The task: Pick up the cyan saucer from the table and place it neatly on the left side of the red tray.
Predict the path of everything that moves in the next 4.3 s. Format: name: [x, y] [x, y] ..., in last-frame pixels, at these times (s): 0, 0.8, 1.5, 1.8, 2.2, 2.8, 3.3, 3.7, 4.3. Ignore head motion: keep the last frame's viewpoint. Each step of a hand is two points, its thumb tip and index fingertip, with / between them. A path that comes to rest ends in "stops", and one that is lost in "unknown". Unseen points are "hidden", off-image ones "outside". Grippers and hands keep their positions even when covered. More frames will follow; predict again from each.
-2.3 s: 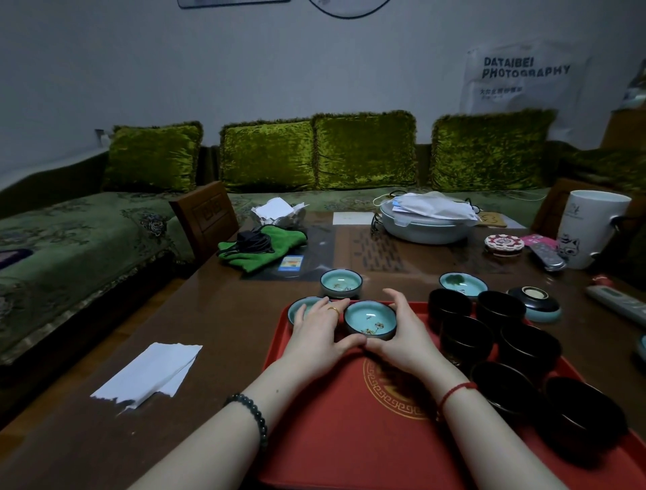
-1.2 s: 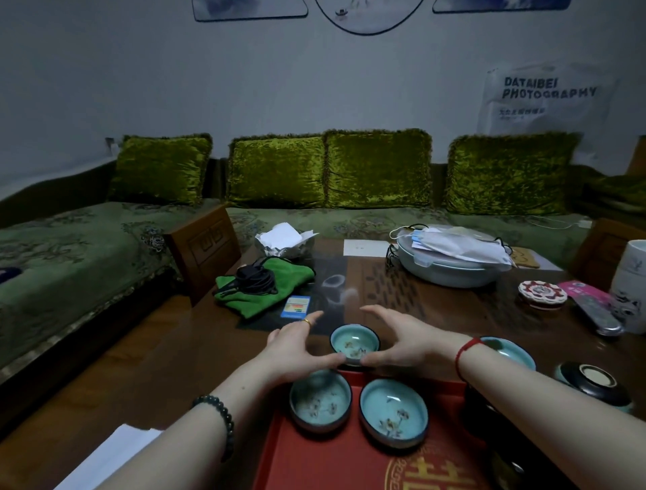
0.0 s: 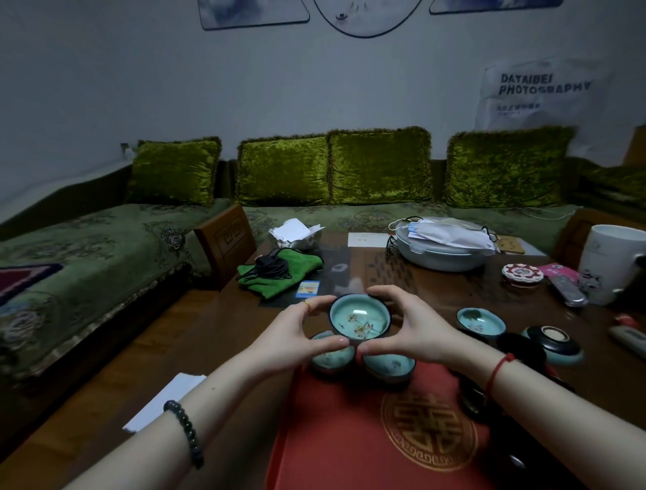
cyan saucer: [359, 318] [332, 403] [327, 400] stops
left hand: [348, 342]/[342, 296] [321, 436]/[313, 374] [324, 437]/[310, 374] [334, 428]/[322, 362] [447, 411]/[432, 344] outside outside outside outside
right hand: [356, 353]/[361, 289] [322, 446]/[342, 367] [319, 433]/[336, 368] [331, 433]/[341, 365] [455, 438]/[464, 355] outside outside outside outside

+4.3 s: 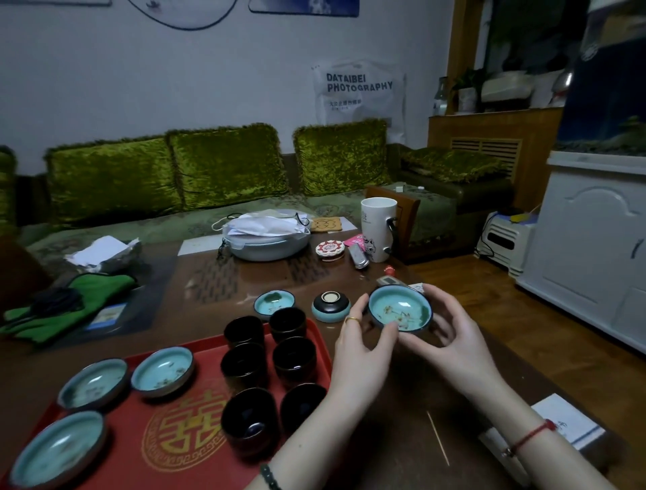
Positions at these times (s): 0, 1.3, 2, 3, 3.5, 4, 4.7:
cyan saucer: [399, 309] [157, 408] [158, 420] stops
cyan saucer: [274, 303] [274, 303] [274, 303] [274, 303] [274, 303] [269, 296] [161, 272]
left hand: [395, 322]/[370, 291] [113, 448]/[109, 400] [124, 456]/[119, 397] [214, 308]/[208, 279] [250, 313]/[250, 286] [261, 315]/[256, 288] [153, 300]/[152, 255]
right hand: [396, 340]/[415, 283] [119, 460]/[161, 380] [129, 455]/[176, 381] [267, 301]/[265, 265] [288, 307]/[278, 276] [281, 311]/[272, 278] [176, 297]/[181, 245]

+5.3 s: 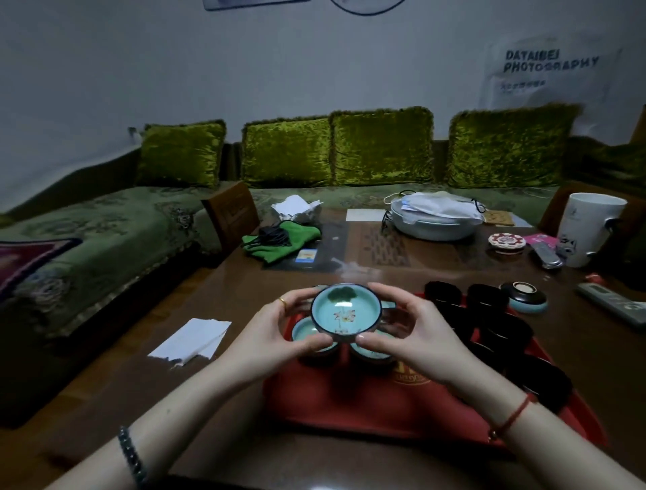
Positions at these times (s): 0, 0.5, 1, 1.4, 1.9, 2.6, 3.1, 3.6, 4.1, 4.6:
cyan saucer: [345, 310] [315, 374] [309, 386] [304, 388] [305, 390] hidden hidden hidden hidden hidden
cyan saucer: [523, 296] [523, 296] [523, 296] [523, 296] [523, 296] [523, 296] [523, 296] [524, 297] [546, 266] [545, 241]
left hand: [335, 342]/[329, 293] [306, 412]/[301, 352] [299, 421]/[295, 363] [292, 424]/[290, 365] [322, 395]/[316, 327] [515, 298]/[500, 252] [537, 298]/[516, 264] [529, 312]/[521, 283] [558, 289]/[548, 240] [547, 269]/[554, 199]
right hand: [352, 343]/[361, 285] [319, 404]/[332, 339] [311, 415]/[323, 349] [308, 416]/[317, 350] [331, 400]/[338, 333] [535, 295]/[541, 251] [536, 304]/[546, 266] [525, 314]/[531, 278] [549, 287]/[565, 241] [552, 266]/[564, 208]

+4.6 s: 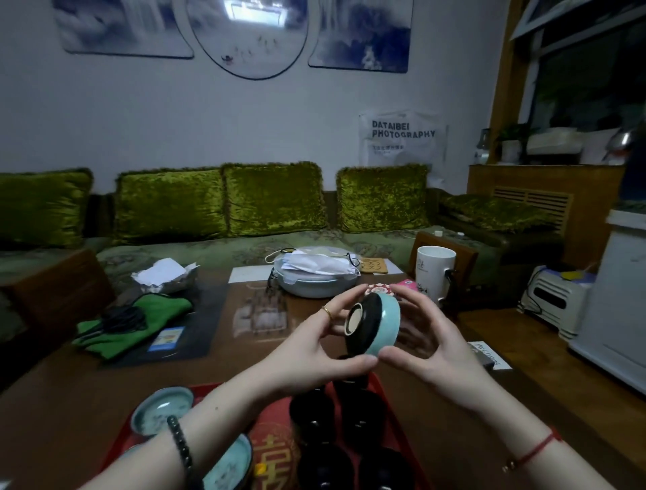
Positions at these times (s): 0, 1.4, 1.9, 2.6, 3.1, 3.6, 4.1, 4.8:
cyan saucer: [128, 485] [128, 485] [128, 485] [128, 485] [128, 485] [128, 485] [129, 486] [136, 474]
cyan saucer: [228, 465] [228, 465] [228, 465] [228, 465] [228, 465] [228, 465] [218, 466] [213, 460]
cyan saucer: [371, 324] outside stops
left hand: [374, 357]/[371, 282] outside outside [170, 421]/[157, 371] [175, 422]/[164, 375] [115, 489]/[127, 399] outside/[119, 437] outside/[125, 433]
right hand: [372, 358]/[382, 290] outside/[208, 480] outside/[204, 450] [192, 430]/[225, 364] [195, 422]/[223, 360] [194, 454]/[224, 374] outside/[217, 418] [203, 478]/[219, 418]

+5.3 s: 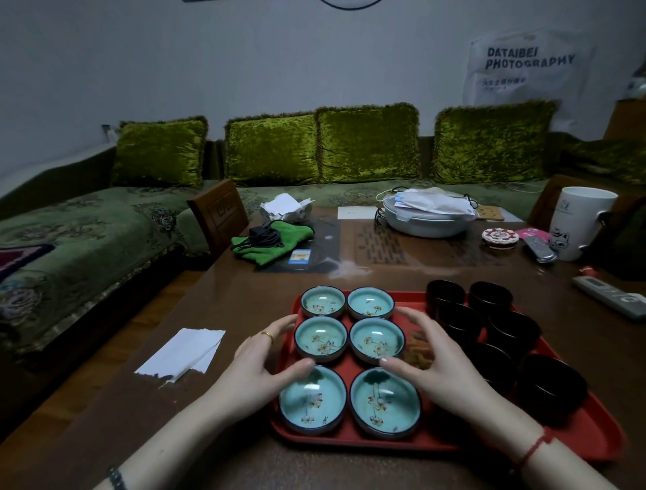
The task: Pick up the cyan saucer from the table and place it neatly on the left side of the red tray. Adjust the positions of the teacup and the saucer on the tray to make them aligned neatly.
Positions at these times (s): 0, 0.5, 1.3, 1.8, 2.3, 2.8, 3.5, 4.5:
cyan saucer: [312, 399] [313, 397] [312, 388] [304, 382] stops
black teacup: [489, 367] [489, 367] [489, 367] [489, 367] [483, 372] [475, 369] stops
black teacup: [550, 387] [550, 387] [550, 387] [548, 386] [545, 385] [531, 376] stops
left hand: [314, 365]/[301, 312] [319, 433]/[301, 356] [326, 422]/[301, 348] [427, 414]/[391, 329] [509, 390]/[471, 320] [500, 383]/[470, 327] [462, 327]/[446, 284] [460, 331]/[453, 300]
right hand: [376, 361]/[389, 303] [378, 449]/[391, 349] [369, 423]/[393, 339] [475, 409]/[492, 323] [555, 419]/[567, 334] [531, 403]/[545, 324] [538, 343]/[534, 295] [525, 339]/[510, 308]

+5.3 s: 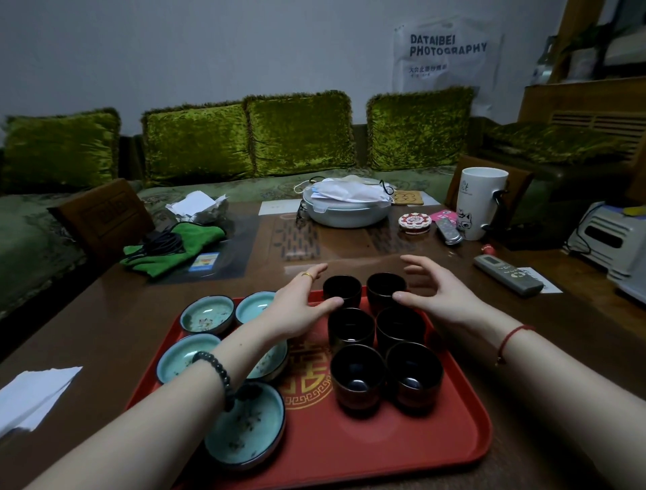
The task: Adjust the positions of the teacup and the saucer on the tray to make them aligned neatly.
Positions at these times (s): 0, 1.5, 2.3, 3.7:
black teacup: [413, 373] [413, 373] [412, 372] [409, 389]
left hand: [342, 297]/[329, 261] [332, 275]/[326, 263] [375, 374]/[336, 297] [265, 480]/[282, 384]
right hand: [391, 298]/[395, 257] [407, 265]/[397, 262] [414, 364]/[412, 289] [382, 426]/[362, 372]

